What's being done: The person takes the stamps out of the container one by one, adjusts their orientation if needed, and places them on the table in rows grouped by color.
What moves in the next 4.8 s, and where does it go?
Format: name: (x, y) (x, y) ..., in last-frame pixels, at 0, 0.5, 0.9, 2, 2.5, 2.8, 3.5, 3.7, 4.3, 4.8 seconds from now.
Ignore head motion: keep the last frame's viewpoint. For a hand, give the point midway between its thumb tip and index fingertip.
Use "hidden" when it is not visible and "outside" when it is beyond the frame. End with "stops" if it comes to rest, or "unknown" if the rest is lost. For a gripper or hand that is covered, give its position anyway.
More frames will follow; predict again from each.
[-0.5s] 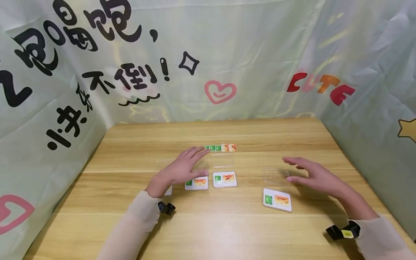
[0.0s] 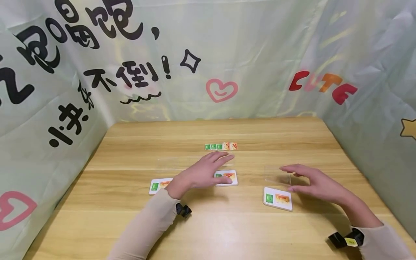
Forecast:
left hand: (236, 169) (257, 180) (267, 185) (277, 198) stops
right hand: (288, 180) (288, 188) (287, 191) (284, 201) (282, 202) (282, 201) (282, 199) (282, 198) (283, 195) (283, 193)

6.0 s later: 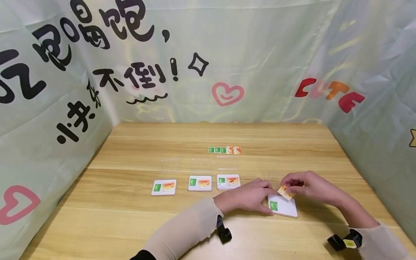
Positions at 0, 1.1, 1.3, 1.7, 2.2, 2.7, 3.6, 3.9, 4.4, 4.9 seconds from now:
orange and cream postage stamp: (286, 192) (270, 170) (267, 166) (261, 159) (254, 153) (251, 151) (248, 150) stops
right hand: (288, 189) (274, 168) (271, 163) (266, 156) (260, 150) (256, 147) (253, 147) stops

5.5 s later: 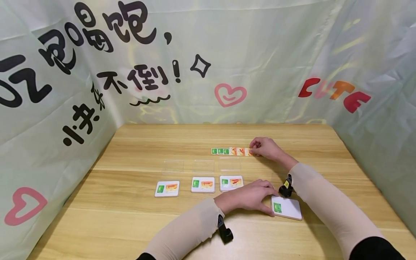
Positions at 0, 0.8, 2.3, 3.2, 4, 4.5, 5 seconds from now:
right hand: (254, 150) (255, 148) (276, 163) (288, 185) (290, 204) (290, 208) (291, 210)

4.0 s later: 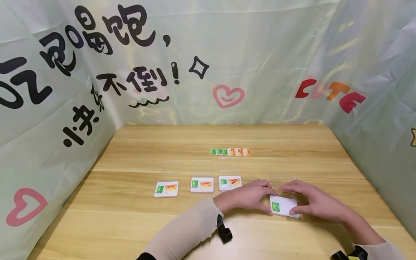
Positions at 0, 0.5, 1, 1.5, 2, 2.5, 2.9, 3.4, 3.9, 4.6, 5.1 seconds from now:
green postage stamp: (276, 207) (276, 207) (276, 207) (276, 207) (275, 206) (276, 206) (277, 207) (277, 207) (276, 200) (269, 185) (263, 176)
left hand: (280, 206) (283, 205) (285, 207) (282, 207) (281, 208) (281, 209) (283, 209) (284, 206) (282, 198) (274, 182) (269, 174)

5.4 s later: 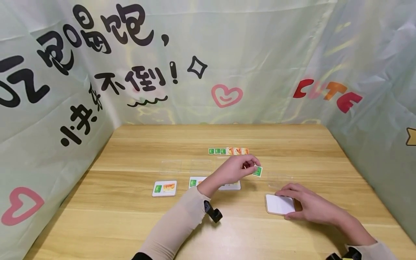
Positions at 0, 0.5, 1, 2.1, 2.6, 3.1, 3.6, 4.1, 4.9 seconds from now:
green postage stamp: (257, 171) (242, 163) (228, 154) (209, 148) (206, 150) stops
left hand: (262, 169) (247, 160) (233, 152) (213, 145) (209, 147) stops

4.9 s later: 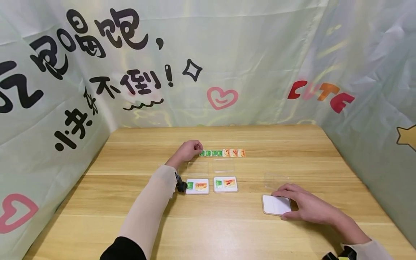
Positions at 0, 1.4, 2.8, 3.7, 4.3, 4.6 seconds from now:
left hand: (205, 151) (208, 158) (222, 176) (226, 183) stops
right hand: (280, 208) (279, 202) (250, 179) (235, 177) (229, 181) (228, 182)

